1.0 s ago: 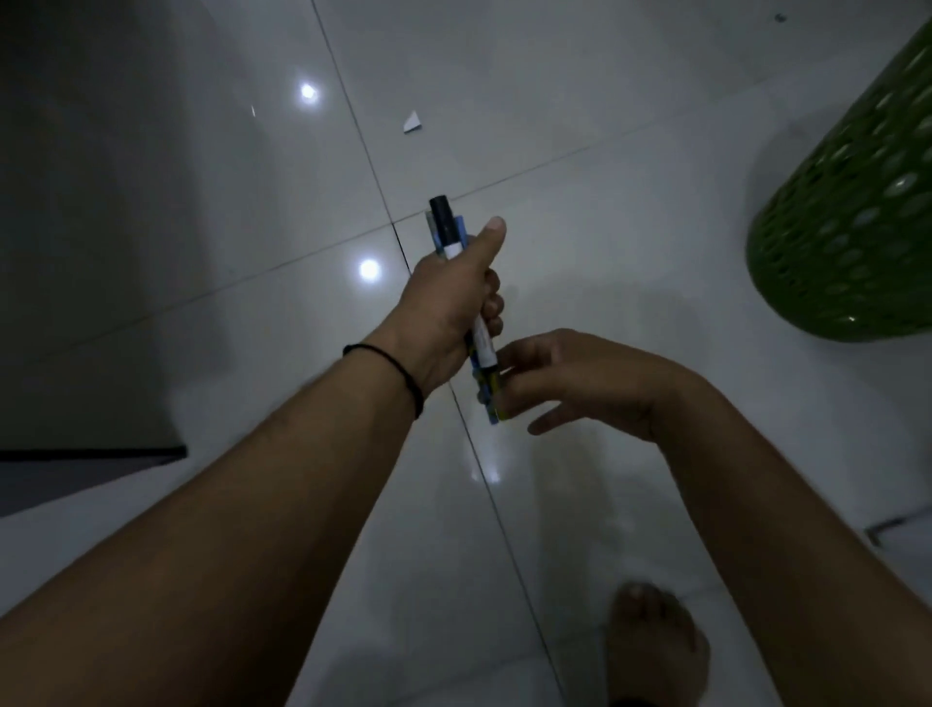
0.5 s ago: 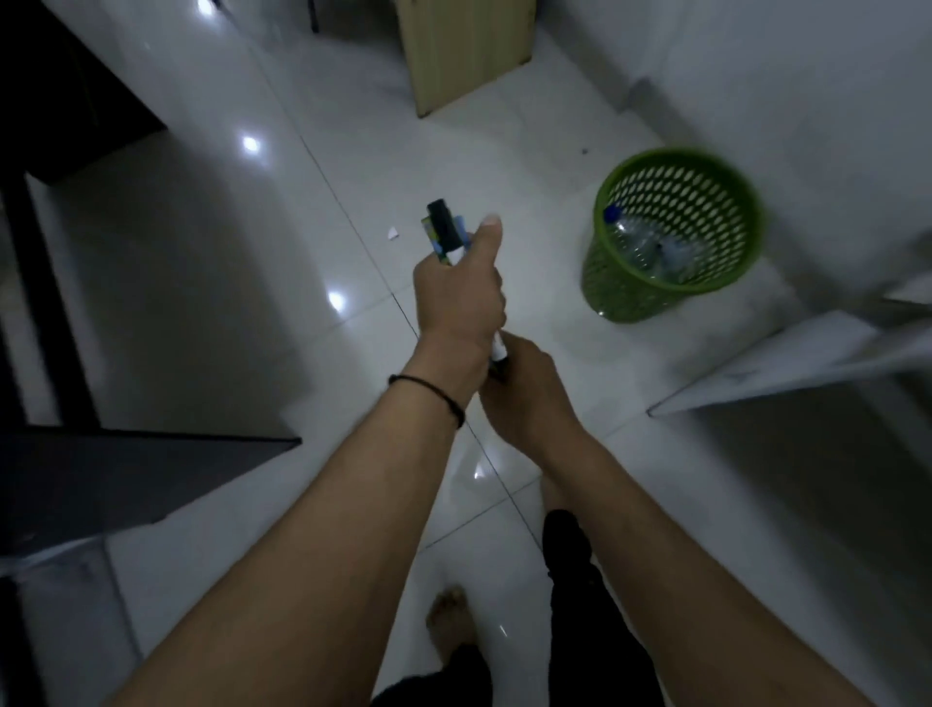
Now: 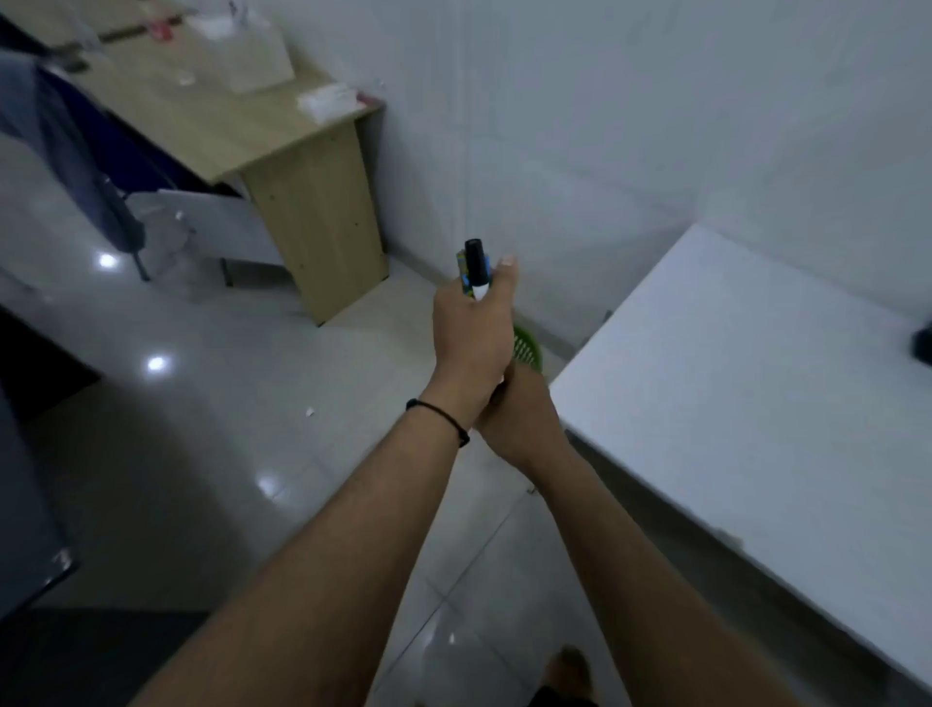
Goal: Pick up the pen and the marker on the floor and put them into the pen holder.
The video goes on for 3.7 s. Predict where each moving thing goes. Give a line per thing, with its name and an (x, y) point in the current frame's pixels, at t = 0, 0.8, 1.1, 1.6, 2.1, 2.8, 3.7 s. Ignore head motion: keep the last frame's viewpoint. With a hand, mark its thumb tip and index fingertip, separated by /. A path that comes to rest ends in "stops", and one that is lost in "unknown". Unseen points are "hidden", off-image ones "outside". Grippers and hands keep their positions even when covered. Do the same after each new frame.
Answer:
bunch of pens and a marker: (485, 321) (874, 246) outside outside outside outside outside
black mesh pen holder: (922, 346) (922, 346) (922, 346) (912, 360) (885, 379) (892, 384) (891, 353)
left hand: (522, 255)/(506, 301) outside/(909, 222) outside outside outside outside outside
right hand: (480, 387)/(487, 397) (851, 314)/(863, 297) outside outside outside outside outside

